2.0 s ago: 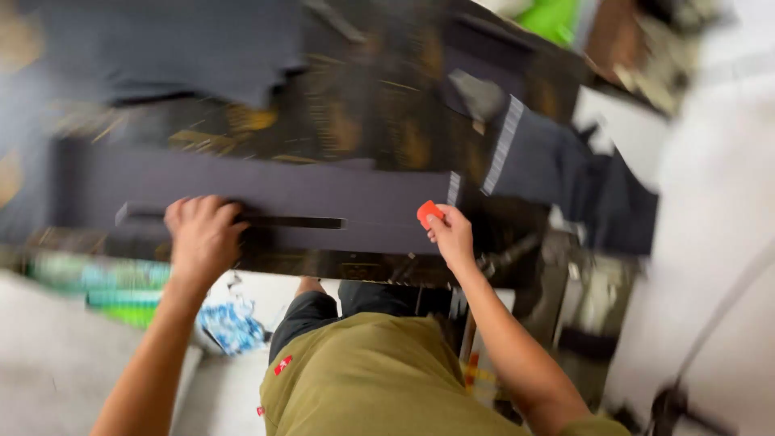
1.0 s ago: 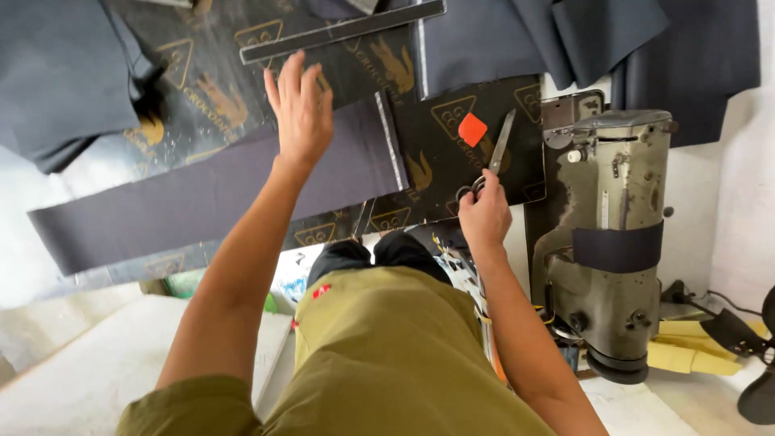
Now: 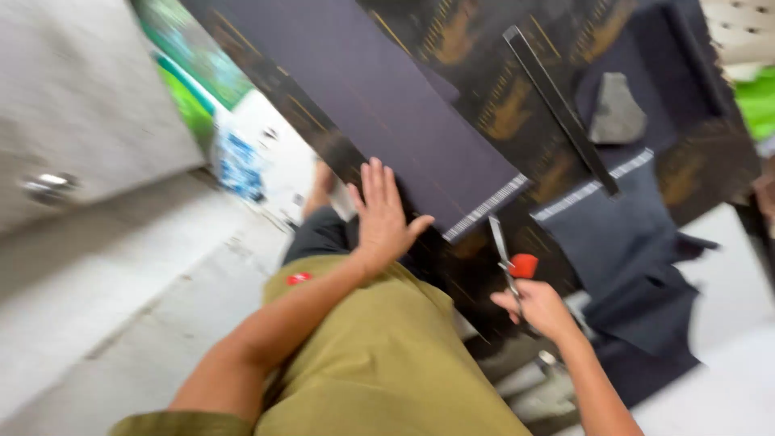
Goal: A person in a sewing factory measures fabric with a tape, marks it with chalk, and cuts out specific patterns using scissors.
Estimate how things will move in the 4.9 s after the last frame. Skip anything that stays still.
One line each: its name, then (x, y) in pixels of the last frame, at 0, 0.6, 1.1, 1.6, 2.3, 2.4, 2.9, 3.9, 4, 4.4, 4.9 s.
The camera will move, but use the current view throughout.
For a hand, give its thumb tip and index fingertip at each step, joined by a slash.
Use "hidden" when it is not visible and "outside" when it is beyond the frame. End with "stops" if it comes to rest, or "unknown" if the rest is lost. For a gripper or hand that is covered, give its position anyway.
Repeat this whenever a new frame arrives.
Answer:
metal tailor's scissors: (506, 269) (506, 255) (506, 249) (494, 241) (478, 226) (479, 225) (464, 208) (446, 192) (445, 189) (428, 175) (419, 158)
left hand: (431, 224)/(389, 171) (463, 235)/(416, 181) (462, 236)/(417, 180) (462, 237)/(416, 182) (460, 238)/(416, 181) (460, 238)/(415, 181) (458, 237)/(415, 181) (413, 167)/(371, 121) stops
right hand: (497, 302)/(513, 315) (513, 292)/(521, 284) (510, 285)/(523, 281) (494, 279)/(513, 278) (474, 260)/(494, 261) (476, 258)/(497, 261) (463, 240)/(484, 242) (442, 224)/(478, 221) (442, 225)/(479, 219) (425, 209)/(459, 208) (416, 192)/(442, 196)

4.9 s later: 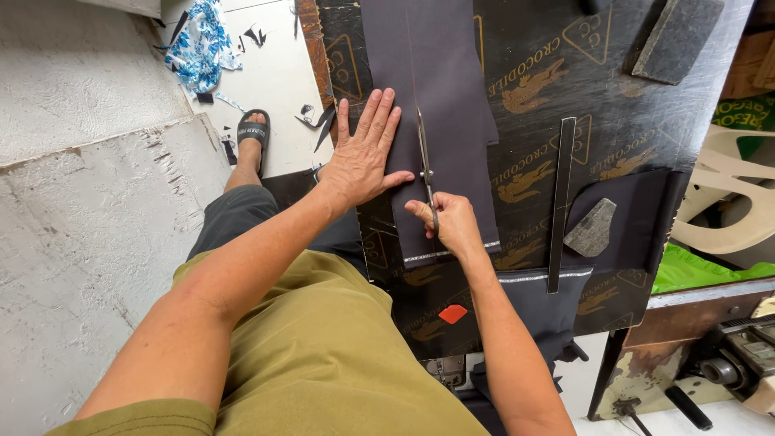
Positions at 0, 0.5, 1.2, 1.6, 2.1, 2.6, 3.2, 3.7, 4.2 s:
metal tailor's scissors: (427, 174) (422, 149) (419, 124) (420, 115) (416, 94) (414, 67) (412, 34) (409, 15) outside
left hand: (416, 177)/(400, 107) (413, 175)/(397, 105) (389, 66)/outside (389, 63)/outside (391, 63)/outside (388, 63)/outside (386, 63)/outside outside outside
right hand: (406, 204)/(426, 221) (400, 178)/(421, 199) (393, 152)/(426, 170) (396, 147)/(427, 164) (390, 122)/(411, 140) (384, 94)/(406, 116) (381, 58)/(405, 85) (376, 39)/(407, 62) outside/(404, 24)

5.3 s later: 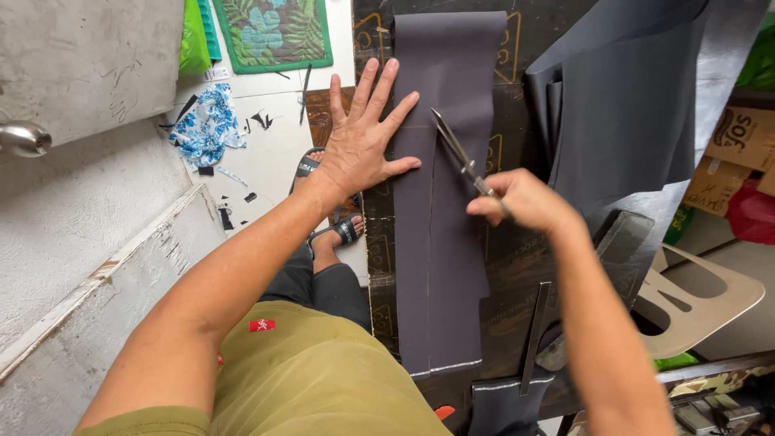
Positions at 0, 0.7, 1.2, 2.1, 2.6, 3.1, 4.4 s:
metal tailor's scissors: (469, 170) (475, 127) (475, 184) (461, 376) stops
narrow purple-gray fabric strip: hidden hidden (415, 272) (426, 343) (414, 336) (483, 268) (498, 302)
left hand: (418, 167)/(417, 94) (414, 167)/(416, 97) (407, 163)/(391, 82) (426, 363)/(425, 356) (408, 294)/(410, 279) (460, 194)/(468, 178) (523, 229)/(540, 227)
right hand: (467, 210)/(490, 213) (492, 171)/(530, 134) (475, 241)/(507, 240) (441, 400)/(450, 403) (418, 361)/(425, 368) (498, 321)/(500, 321) (481, 356)/(476, 352)

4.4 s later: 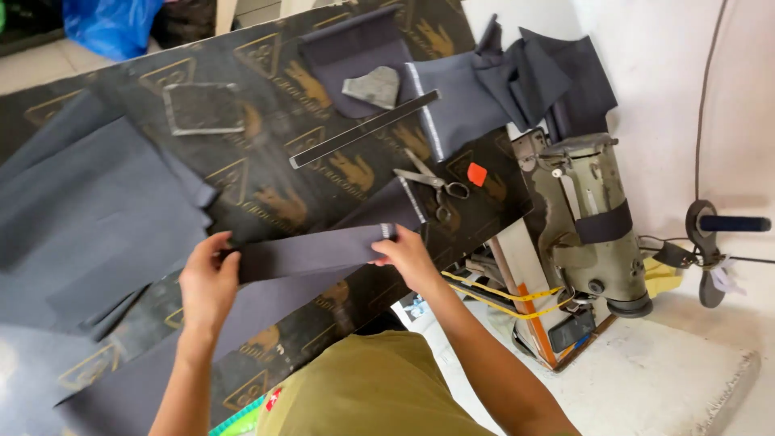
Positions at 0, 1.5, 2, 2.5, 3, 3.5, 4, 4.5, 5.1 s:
orange tailor's chalk: (477, 174) (477, 174) (477, 174) (477, 174) (474, 170) (268, 314) (381, 235) (455, 188) (327, 266)
metal tailor's scissors: (436, 183) (444, 188) (455, 184) stops
long purple-gray fabric panel: (252, 309) (252, 309) (255, 306) (265, 295) (260, 304) (260, 304) (260, 304) (257, 301) (226, 314)
narrow purple-gray fabric strip: (312, 252) (534, 198) stops
left hand: (235, 252)/(227, 232) (214, 342)/(169, 350) (266, 320)/(254, 311) (314, 276)/(306, 268) (274, 302)/(269, 296) (224, 329)/(208, 326) (226, 329)/(211, 327) (419, 219)/(402, 216) (189, 337)/(189, 334)
right hand: (372, 243)/(374, 236) (451, 212)/(454, 202) (406, 226)/(413, 224) (422, 222)/(428, 216) (466, 178)/(483, 169) (277, 305)/(279, 306) (383, 237)/(385, 238) (454, 191)/(452, 182) (330, 266)/(325, 259)

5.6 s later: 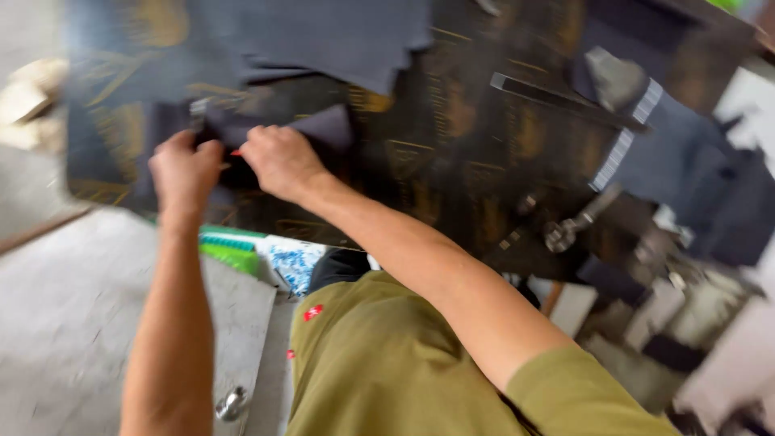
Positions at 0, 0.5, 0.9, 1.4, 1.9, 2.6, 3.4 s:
orange tailor's chalk: (237, 153) (569, 221) (615, 240) stops
long purple-gray fabric panel: (285, 131) (323, 168) (382, 176) (400, 183) (371, 171) (358, 177) (420, 202)
yellow measuring tape: (542, 347) (542, 347) (542, 347) (542, 347) (542, 347) (542, 347) (582, 346)
left hand: (209, 145)/(204, 156) (305, 159)/(299, 170) (530, 209)/(518, 207) (454, 186)/(449, 185) (408, 176)/(403, 173) (404, 178)/(392, 175) (540, 314)/(524, 322)
right hand: (252, 153)/(260, 158) (565, 220)/(569, 215) (600, 239)/(610, 228) (530, 230)/(529, 220) (475, 215)/(485, 212) (557, 252)/(564, 251) (550, 341)/(544, 337)

